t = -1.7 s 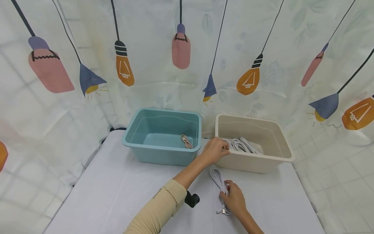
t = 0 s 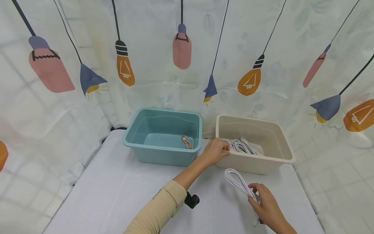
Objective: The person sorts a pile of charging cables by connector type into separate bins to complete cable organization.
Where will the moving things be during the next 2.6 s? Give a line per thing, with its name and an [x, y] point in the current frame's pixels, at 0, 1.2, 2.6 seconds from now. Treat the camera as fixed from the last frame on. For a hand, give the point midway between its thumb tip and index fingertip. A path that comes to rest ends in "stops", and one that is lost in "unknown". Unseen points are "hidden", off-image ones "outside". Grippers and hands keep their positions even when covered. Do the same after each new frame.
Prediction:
coiled white charging cable: [244, 187] [260, 153] [248, 122]
right hand: [244, 195] [261, 161] [250, 125]

